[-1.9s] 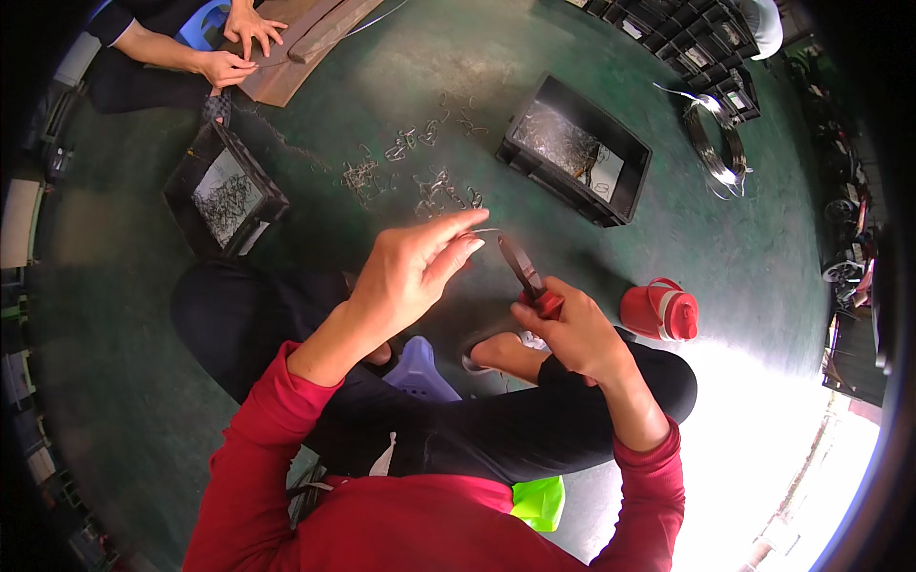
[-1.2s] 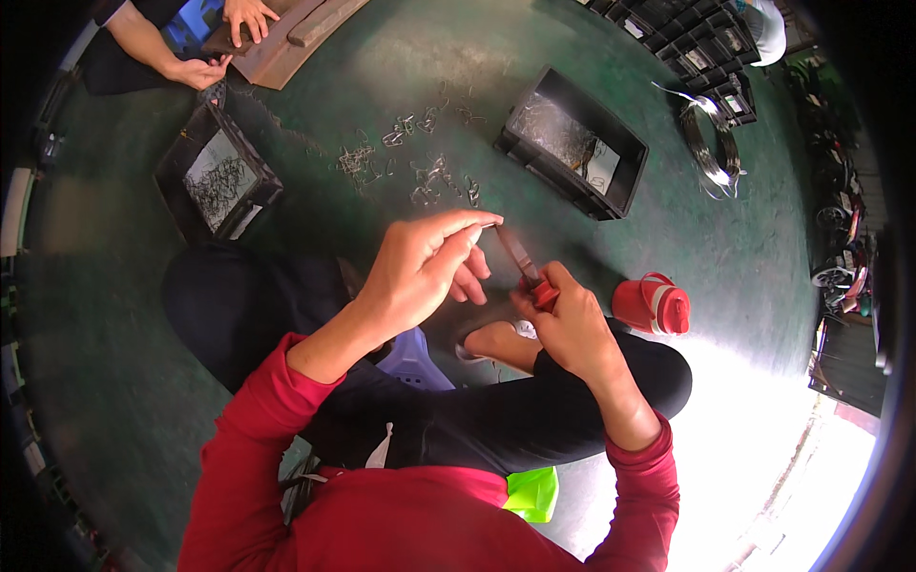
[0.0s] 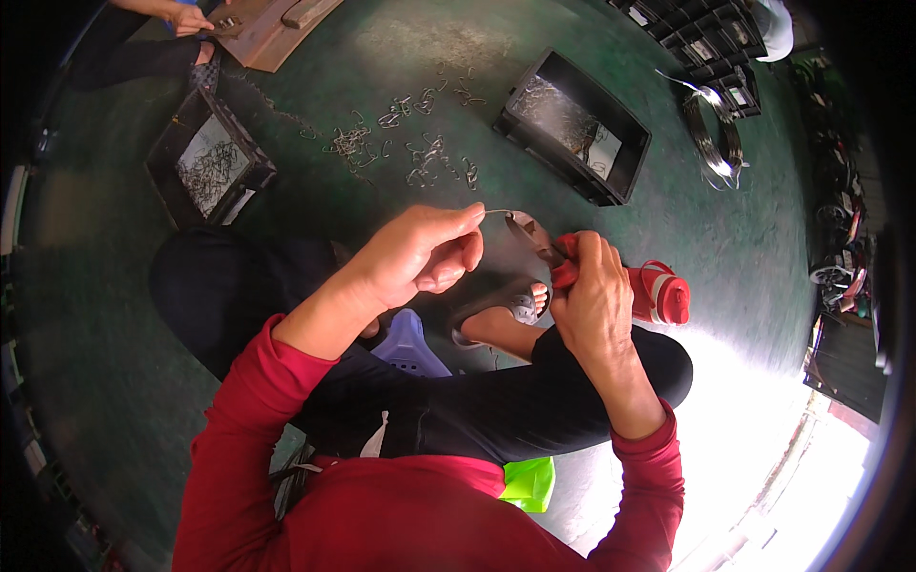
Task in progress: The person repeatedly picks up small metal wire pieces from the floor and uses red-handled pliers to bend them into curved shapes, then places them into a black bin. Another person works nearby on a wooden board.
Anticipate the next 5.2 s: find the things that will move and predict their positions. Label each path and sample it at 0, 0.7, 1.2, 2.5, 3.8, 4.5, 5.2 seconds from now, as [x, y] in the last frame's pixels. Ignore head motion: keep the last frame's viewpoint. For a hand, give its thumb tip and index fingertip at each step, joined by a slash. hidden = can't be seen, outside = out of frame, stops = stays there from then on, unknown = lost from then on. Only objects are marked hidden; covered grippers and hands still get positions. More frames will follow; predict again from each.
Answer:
red-handled pliers: [560, 265] [550, 279] [546, 284] [538, 272] [544, 277] [541, 263] [573, 299]
small curved metal wire piece: [494, 212] [489, 224] [490, 229] [484, 206] [498, 218] [508, 206] [564, 86]
left hand: [475, 202]/[467, 267] [480, 232]/[497, 224] [484, 230]/[510, 231] [476, 201]/[497, 198] [489, 229]/[517, 217] [496, 220]/[521, 204] [562, 100]/[553, 83]
right hand: [565, 276]/[571, 245] [532, 293]/[546, 274] [522, 302]/[534, 289] [514, 289]/[517, 291] [514, 287]/[535, 280] [520, 258]/[541, 256] [586, 310]/[587, 288]

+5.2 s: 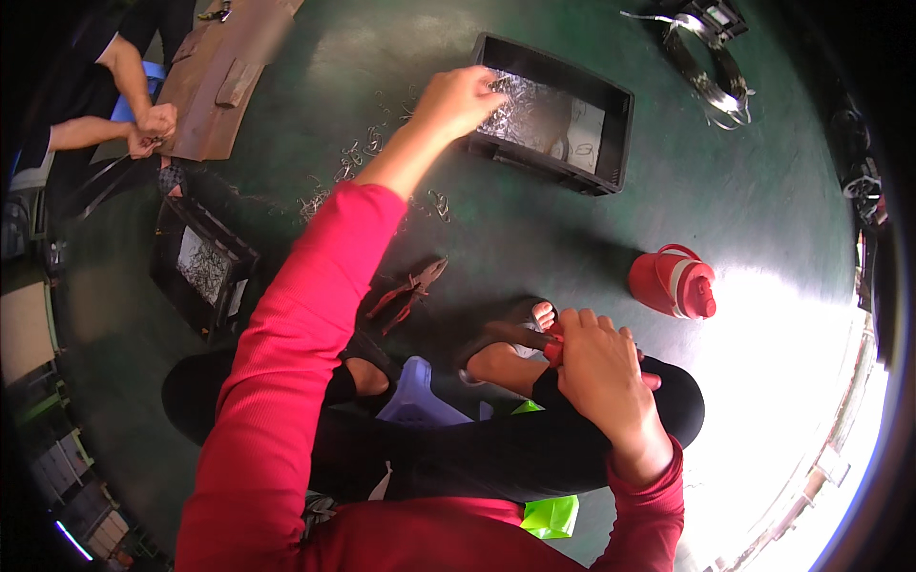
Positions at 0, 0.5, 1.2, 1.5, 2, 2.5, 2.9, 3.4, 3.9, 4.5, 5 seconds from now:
red-handled pliers: [552, 346] [542, 353] [527, 332] [471, 374] [453, 387] [483, 369] [487, 357] [499, 352] [514, 341] [488, 391] [478, 403]
small curved metal wire piece: hidden hidden [418, 201] [384, 281] [365, 315] [400, 293] [396, 315] [396, 320] [400, 326] [412, 351] [405, 353]
left hand: [500, 102]/[486, 82] [434, 198]/[433, 195] [421, 207]/[422, 205] [392, 282]/[394, 275] [366, 333]/[362, 324] [317, 308]/[353, 286] [369, 340]/[360, 383] [358, 346]/[361, 397] [365, 349]/[359, 395] [390, 367]/[423, 354] [389, 369]/[424, 357]
right hand: [570, 356]/[568, 331] [562, 358]/[557, 333] [507, 355]/[519, 329] [447, 397]/[441, 386] [424, 412]/[432, 405] [446, 396]/[467, 373] [459, 379]/[485, 355] [491, 359]/[507, 342] [522, 352]/[521, 329] [460, 418]/[475, 391] [449, 426]/[474, 415]

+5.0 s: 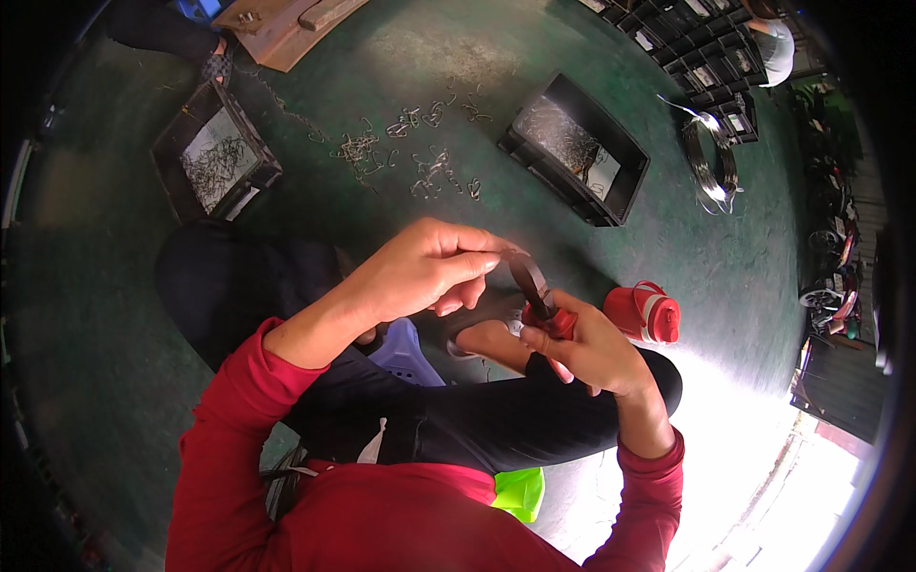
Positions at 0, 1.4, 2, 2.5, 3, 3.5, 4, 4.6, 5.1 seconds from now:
red-handled pliers: [548, 315] [546, 300] [508, 330] [536, 311] [545, 302] [542, 304] [551, 304] [568, 290] [598, 277]
small curved metal wire piece: [502, 253] [513, 250] [499, 208] [495, 238] [504, 234] [508, 232] [503, 239] [504, 244] [508, 188]
left hand: [494, 257]/[522, 258] [500, 264]/[521, 253] [489, 211]/[512, 211] [478, 213]/[499, 197] [495, 248]/[511, 240] [491, 245]/[513, 223] [490, 251]/[511, 238] [489, 246]/[517, 243] [506, 200]/[507, 194]
right hand: [522, 331]/[532, 333] [519, 293]/[543, 290] [494, 342]/[465, 337] [506, 325]/[514, 323] [516, 311]/[535, 299] [515, 318]/[528, 316] [531, 311]/[550, 300] [575, 307]/[582, 278] [571, 283]/[580, 268]

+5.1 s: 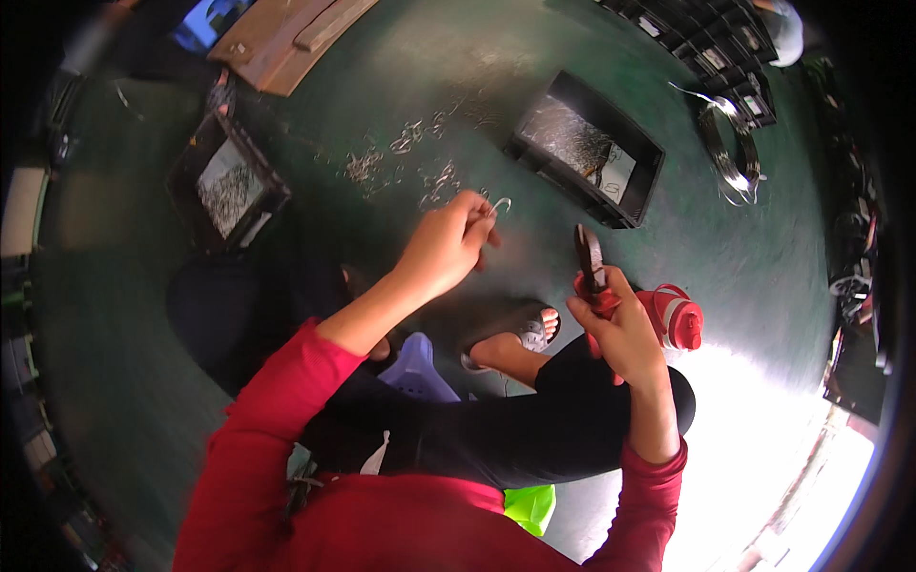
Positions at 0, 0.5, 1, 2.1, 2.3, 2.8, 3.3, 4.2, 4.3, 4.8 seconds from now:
red-handled pliers: [598, 293] [655, 299] [635, 295] [593, 202] [565, 184] [560, 102] [561, 155] [574, 158] [580, 151] [533, 174]
small curved metal wire piece: hidden hidden hidden [476, 114] [456, 100] [497, 113] [523, 181] [504, 124] [475, 91] [461, 88]
left hand: [496, 217]/[500, 210] [483, 152]/[482, 149] [460, 205]/[461, 201] [471, 118]/[475, 122] [447, 105]/[454, 108] [487, 112]/[496, 117] [518, 187]/[512, 181] [497, 129]/[503, 137] [470, 96]/[481, 103] [448, 89]/[471, 94]
right hand: [568, 302]/[580, 283] [632, 296]/[651, 279] [616, 296]/[631, 275] [551, 218]/[553, 213] [530, 203]/[534, 198] [540, 79]/[523, 90] [535, 153]/[526, 160] [546, 158]/[544, 171] [545, 150]/[547, 163] [506, 197]/[521, 195]

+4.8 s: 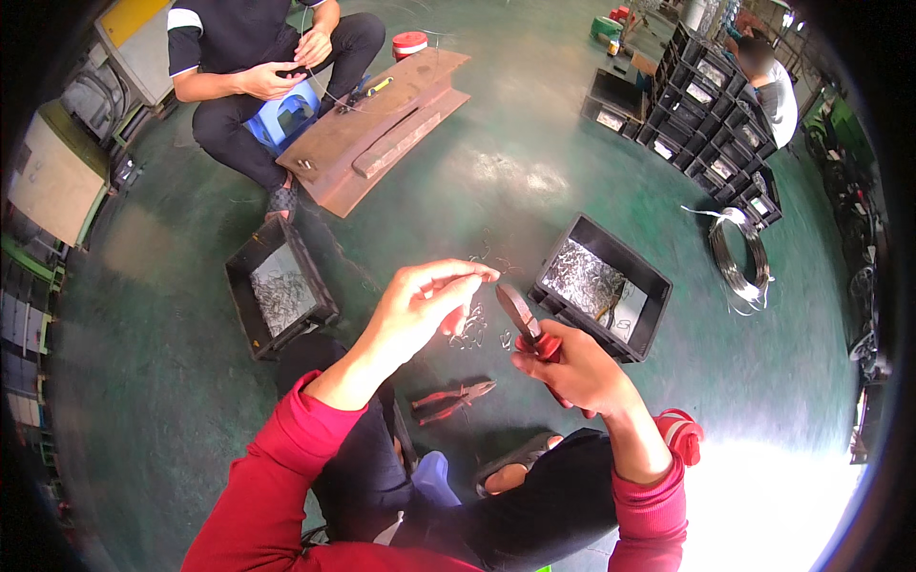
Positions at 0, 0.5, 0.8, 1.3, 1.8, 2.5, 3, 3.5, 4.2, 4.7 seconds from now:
red-handled pliers: [537, 340] [538, 345] [539, 345] [552, 347] [548, 343] [526, 361] [513, 370] [558, 342] [551, 352] [552, 356]
small curved metal wire piece: [485, 277] [494, 285] [495, 287] [508, 300] [509, 299] [481, 262] [487, 273] [508, 286] [505, 285] [512, 305]
left hand: [476, 281]/[493, 280] [486, 289]/[504, 288] [487, 291]/[507, 288] [496, 308]/[522, 301] [495, 309]/[518, 296] [477, 264]/[497, 260] [479, 270]/[508, 260] [483, 281]/[503, 287] [492, 293]/[502, 288] [496, 310]/[520, 305]
right hand: [513, 360]/[527, 355] [512, 361]/[522, 355] [514, 362]/[524, 356] [524, 355]/[548, 356] [525, 341]/[544, 340] [500, 375]/[497, 377] [498, 372]/[477, 388] [531, 350]/[555, 341] [529, 363]/[547, 356] [524, 367]/[543, 359]

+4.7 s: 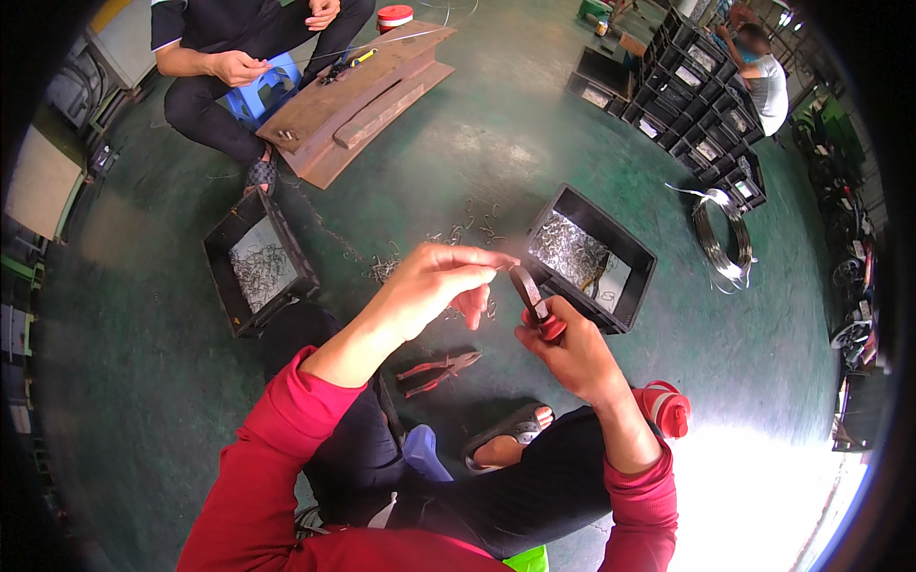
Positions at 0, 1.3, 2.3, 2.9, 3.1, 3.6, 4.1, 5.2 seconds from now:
red-handled pliers: [545, 320] [545, 314] [574, 424] [563, 425] [564, 422] [564, 421] [564, 426] [561, 429]
left hand: [492, 270]/[515, 266] [495, 284]/[520, 273] [572, 236]/[569, 216] [442, 284]/[445, 277] [447, 286]/[451, 277] [441, 287]/[444, 282] [481, 315]/[487, 303] [488, 309]/[488, 299]
right hand: [518, 332]/[536, 324] [524, 315]/[546, 319] [584, 429]/[586, 417] [575, 428]/[575, 414] [576, 426]/[575, 411] [575, 425]/[573, 408] [574, 429]/[572, 412] [573, 432]/[572, 417]

